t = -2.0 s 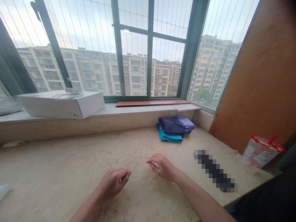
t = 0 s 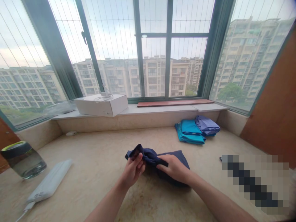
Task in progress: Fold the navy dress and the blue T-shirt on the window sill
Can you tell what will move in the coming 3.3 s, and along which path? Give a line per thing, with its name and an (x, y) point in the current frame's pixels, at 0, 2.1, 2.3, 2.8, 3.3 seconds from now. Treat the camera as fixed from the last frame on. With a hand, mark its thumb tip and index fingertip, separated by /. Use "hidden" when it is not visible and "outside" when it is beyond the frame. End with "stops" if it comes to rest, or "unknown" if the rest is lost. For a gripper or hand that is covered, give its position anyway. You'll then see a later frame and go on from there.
navy patterned dress: (161, 163) (103, 146) (100, 144) stops
bright blue T-shirt: (190, 128) (190, 128) (190, 128) (185, 129) (160, 166)
left hand: (141, 154)/(139, 159) (126, 137)/(123, 134) (132, 141)/(133, 142) (147, 155)/(150, 148) (156, 161)/(159, 154)
right hand: (158, 168)/(155, 160) (182, 143)/(180, 140) (190, 137)/(189, 131) (183, 131)/(181, 130) (159, 158)/(158, 147)

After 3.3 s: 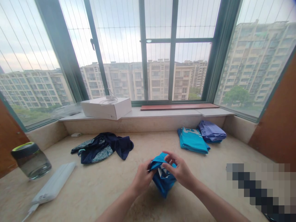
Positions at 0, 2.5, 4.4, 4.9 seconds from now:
bright blue T-shirt: (163, 175) (168, 177) hidden (93, 146)
turquoise T-shirt with white print: (193, 140) (193, 140) (193, 140) (187, 145)
left hand: (159, 168)/(161, 161) (138, 150)/(136, 160) unknown
right hand: (162, 165)/(161, 153) (247, 190)/(233, 166) (187, 150)/(186, 145) (188, 145)/(186, 148)

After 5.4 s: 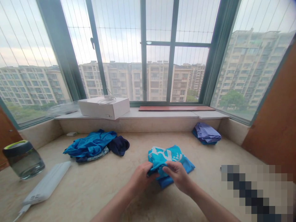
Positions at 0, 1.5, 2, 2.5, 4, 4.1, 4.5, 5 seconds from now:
turquoise T-shirt with white print: (165, 157) (158, 167) (148, 159) (96, 148) stops
royal blue gradient T-shirt: (181, 170) outside outside outside (165, 180) (167, 181) (169, 181) (162, 176)
right hand: (162, 168)/(162, 175) (174, 146)/(172, 148) (141, 140)/(136, 127) (166, 184)/(161, 173) (172, 166)/(167, 161) (175, 162)/(170, 163) (196, 147)/(195, 145) unknown

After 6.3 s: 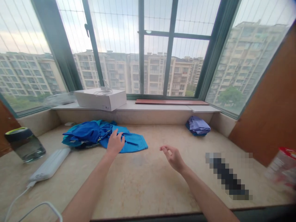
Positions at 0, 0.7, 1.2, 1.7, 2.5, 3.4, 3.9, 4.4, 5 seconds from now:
lavender shirt: (199, 125) (196, 124) (154, 145) (146, 150) (147, 151) (156, 152) (147, 139) (154, 148) (156, 161)
left hand: (123, 137)/(123, 133) (136, 144)/(138, 146) (148, 153)/(147, 139) (139, 142)/(141, 146) (139, 143)/(145, 146) (148, 152)/(149, 151) (127, 138)/(126, 128) (159, 161)/(156, 138) (145, 137)/(152, 144)
right hand: (163, 148)/(160, 150) (200, 127)/(200, 126) (167, 140)/(167, 132) (169, 139)/(169, 135) (154, 160)/(151, 153) (158, 157)/(158, 140) (174, 139)/(172, 141) (167, 145)/(162, 138) (163, 145)/(158, 144)

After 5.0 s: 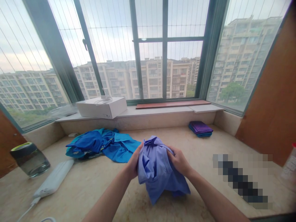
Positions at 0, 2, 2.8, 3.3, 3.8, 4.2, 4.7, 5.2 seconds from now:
lavender shirt: (159, 168) (108, 141) (105, 142) stops
purple shirt with pink pattern: (200, 128) (200, 128) (200, 128) (185, 136) (163, 147) (155, 160) (157, 155) (153, 162)
left hand: (146, 143)/(154, 149) (116, 148)/(115, 149) (115, 147)/(114, 153) (122, 145)/(121, 151) (137, 150)/(136, 155) (159, 165)/(157, 162) (144, 150)/(146, 156) (147, 153)/(149, 154)
right hand: (165, 150)/(161, 149) (166, 156)/(161, 152) unknown

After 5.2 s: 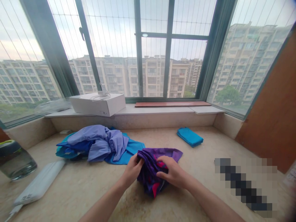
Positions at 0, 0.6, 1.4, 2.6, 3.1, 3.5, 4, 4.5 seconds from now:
purple shirt with pink pattern: (156, 168) (160, 164) (158, 167) (156, 169) (144, 163) (98, 143) (99, 149) (99, 149)
plain teal-blue garment: (190, 137) (190, 137) (190, 137) (190, 137) (190, 137) (190, 137) (181, 140) (177, 184)
left hand: (147, 156)/(149, 157) (142, 154)/(145, 155) (139, 157)/(134, 141) (152, 166)/(154, 158) (139, 151)/(138, 150) (114, 141)/(115, 145) (118, 144)/(114, 153) (117, 147)/(117, 150)
right hand: (158, 172)/(157, 163) (176, 146)/(174, 152) (167, 169)/(163, 160) (164, 163)/(158, 156) (164, 163)/(158, 155) (189, 143)/(190, 137) (188, 141)/(186, 144) (180, 142)/(177, 144)

